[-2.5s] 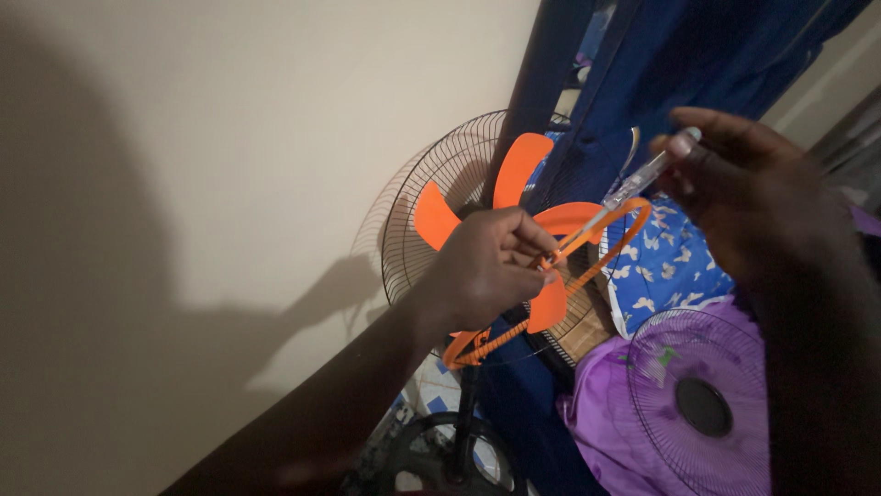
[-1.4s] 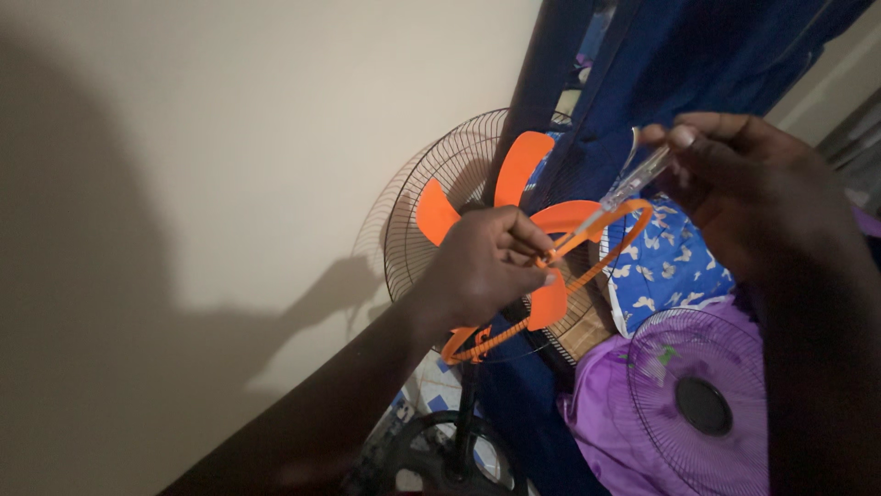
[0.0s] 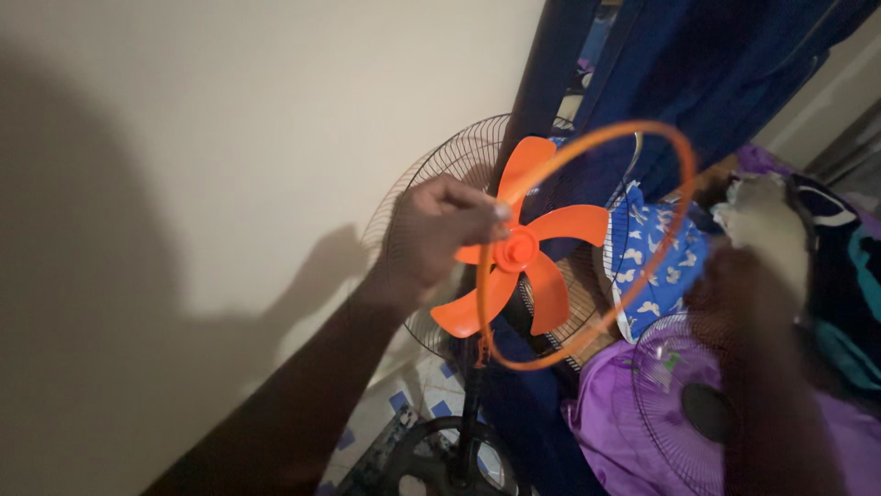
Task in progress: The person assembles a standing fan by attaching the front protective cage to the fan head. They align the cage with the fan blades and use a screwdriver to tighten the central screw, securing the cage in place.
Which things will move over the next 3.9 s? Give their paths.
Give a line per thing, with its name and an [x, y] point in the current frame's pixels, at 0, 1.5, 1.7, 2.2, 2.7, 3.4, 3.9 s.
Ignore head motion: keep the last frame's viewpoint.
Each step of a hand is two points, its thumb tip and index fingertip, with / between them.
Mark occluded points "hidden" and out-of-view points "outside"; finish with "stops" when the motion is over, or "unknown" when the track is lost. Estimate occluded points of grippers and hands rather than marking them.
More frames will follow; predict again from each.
orange plastic fan rim ring: [585, 248] [514, 233] stops
clear-handled screwdriver: hidden hidden hidden hidden hidden [566, 394] [529, 420]
left hand: [495, 209]/[486, 206] [408, 200]/[398, 185] [411, 202]/[399, 187] [421, 205]/[405, 190] [416, 216]/[403, 200] [406, 250]/[396, 239] [407, 291]/[390, 285]
right hand: [693, 268]/[713, 259] [596, 294]/[591, 299] [594, 292]/[593, 302] [603, 280]/[599, 294] [592, 298]/[589, 308] [554, 352]/[556, 340] [529, 397]/[515, 362]

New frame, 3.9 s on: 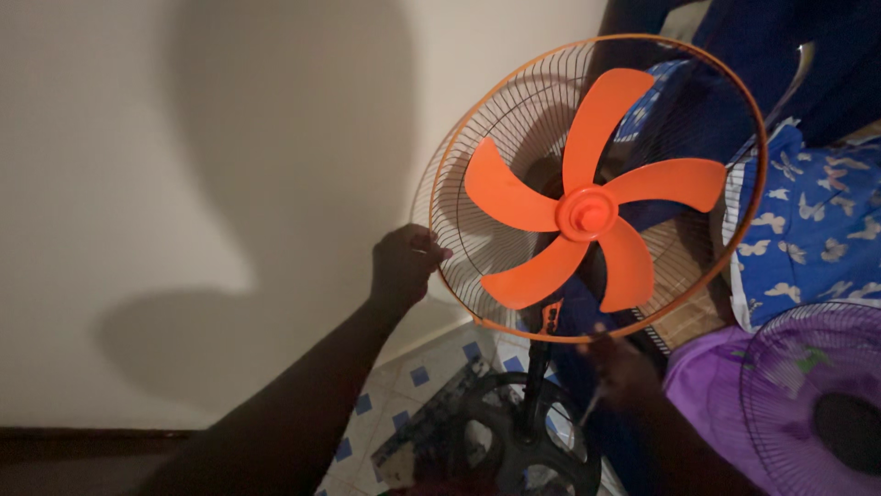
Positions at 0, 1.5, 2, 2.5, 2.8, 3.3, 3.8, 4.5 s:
orange plastic fan rim ring: [596, 189] [607, 191] [600, 188] [603, 187] [593, 188] [589, 191] [585, 188] [579, 198]
clear-handled screwdriver: [595, 400] [532, 400] [526, 397] [525, 396] [528, 399] [526, 402] stops
left hand: [449, 252]/[432, 244] [450, 279]/[444, 259] [456, 273]/[445, 269] [446, 220]/[434, 218] [445, 184]/[430, 167] [439, 192]/[425, 185] [445, 168]/[424, 170] [561, 50]/[562, 31]
right hand: [599, 374]/[587, 335] [548, 337]/[540, 345] [554, 329]/[543, 339] [564, 333]/[543, 340] [562, 343]/[554, 338] [560, 339]/[550, 340] [560, 336]/[550, 337] [557, 340]/[546, 345]

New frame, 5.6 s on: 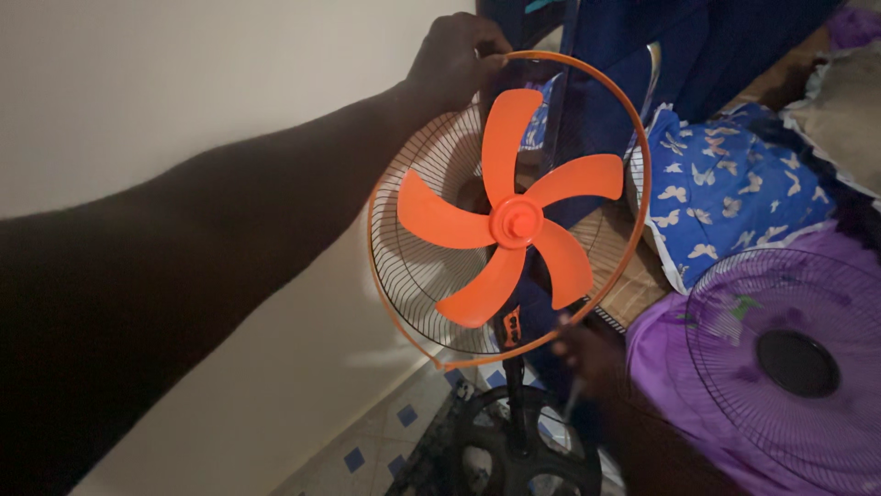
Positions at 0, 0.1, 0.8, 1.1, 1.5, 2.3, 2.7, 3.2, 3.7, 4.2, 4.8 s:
clear-handled screwdriver: [573, 397] [610, 365] hidden hidden hidden [597, 378] [549, 398] [519, 405] [499, 416] [500, 409] [454, 408]
left hand: [505, 62]/[504, 50] [505, 64]/[503, 51] [501, 68]/[500, 58] [500, 70]/[498, 59] [496, 70]/[493, 60] [494, 71]/[490, 65] [493, 75]/[486, 66] [492, 71]/[487, 66] [491, 73]/[486, 66] [478, 83]/[477, 73] [478, 81]/[477, 72]
right hand: [563, 315]/[543, 329] [595, 275]/[576, 280] [631, 160]/[634, 162] [633, 175]/[635, 183] [634, 227]/[633, 231] [575, 330]/[574, 329] [545, 346]/[541, 350] [516, 347]/[517, 355] [515, 343]/[503, 352] [516, 342]/[502, 350] [476, 342]/[456, 352]

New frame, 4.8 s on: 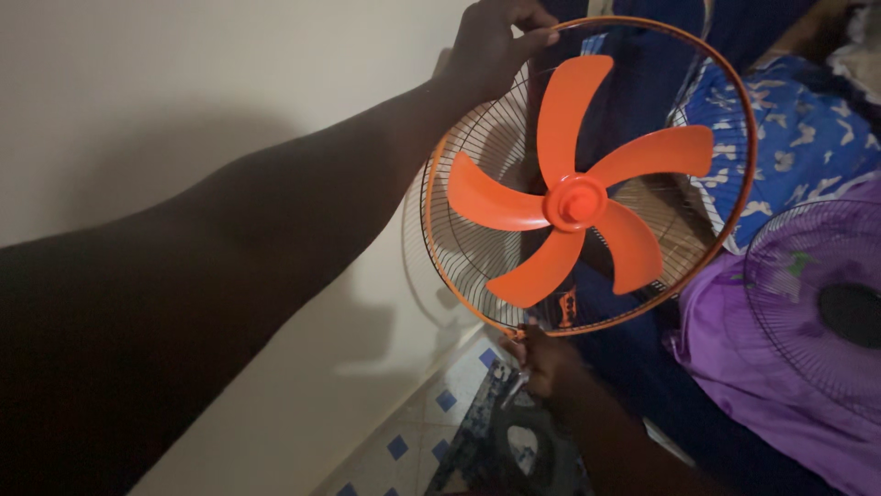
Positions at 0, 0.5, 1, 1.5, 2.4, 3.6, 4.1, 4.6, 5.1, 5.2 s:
orange plastic fan rim ring: [589, 175] [591, 177] [595, 177] [594, 176] [619, 185] [589, 178] [582, 175] [579, 175] [582, 178] [579, 184]
clear-handled screwdriver: [516, 387] [514, 374] [516, 372] [515, 369] [515, 368] [511, 367] [508, 368] [505, 368] [503, 373] [505, 383]
left hand: [555, 38]/[551, 29] [540, 46]/[536, 36] [439, 208]/[430, 174] [427, 220]/[427, 204] [435, 254]/[431, 244] [507, 66]/[507, 46] [551, 41]/[544, 15] [457, 288]/[455, 285] [505, 325]/[496, 323] [500, 340]/[492, 332]
right hand: [533, 320]/[512, 331] [536, 324]/[522, 325] [535, 322]/[520, 325] [531, 317]/[521, 320] [530, 322]/[525, 322] [522, 320]/[511, 323] stops

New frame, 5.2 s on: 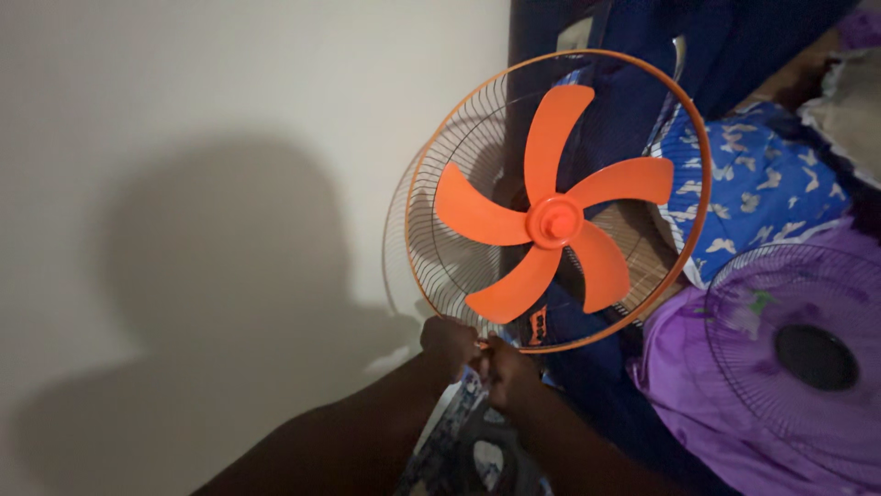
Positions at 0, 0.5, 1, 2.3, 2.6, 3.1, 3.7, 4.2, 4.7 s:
clear-handled screwdriver: [476, 393] [652, 367] hidden [713, 325] [662, 354] [637, 378] [578, 403] [565, 406] [528, 409]
right hand: [492, 335]/[480, 345] [635, 290]/[629, 302] [699, 120]/[697, 128] [682, 283]/[660, 266] [638, 315]/[639, 318] [620, 312]/[612, 325] [567, 337]/[556, 342] [562, 336]/[553, 343] [532, 342]/[524, 346]

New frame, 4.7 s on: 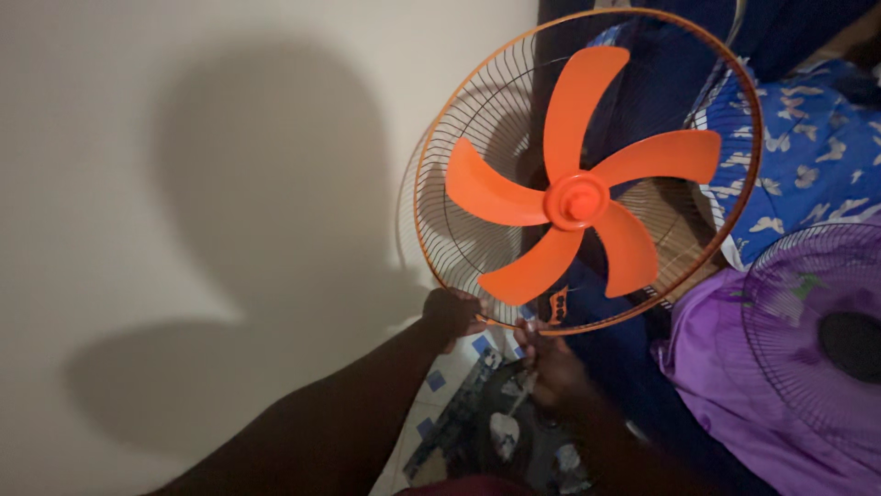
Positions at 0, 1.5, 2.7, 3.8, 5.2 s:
orange plastic fan rim ring: [588, 171] [569, 190] [595, 178] [587, 171] [636, 174]
clear-handled screwdriver: [523, 393] hidden [851, 199] [742, 483] hidden
front wire fan cage with black hub: [855, 346] [855, 346] [855, 346] [855, 346] outside
left hand: [479, 330]/[480, 315] [524, 55]/[524, 13] [543, 66]/[525, 7] [563, 354]/[570, 317] [668, 359]/[671, 331]
right hand: [534, 326]/[525, 329] [734, 175]/[748, 175] [799, 184]/[812, 170] [758, 466]/[761, 451] [830, 402]/[838, 393]

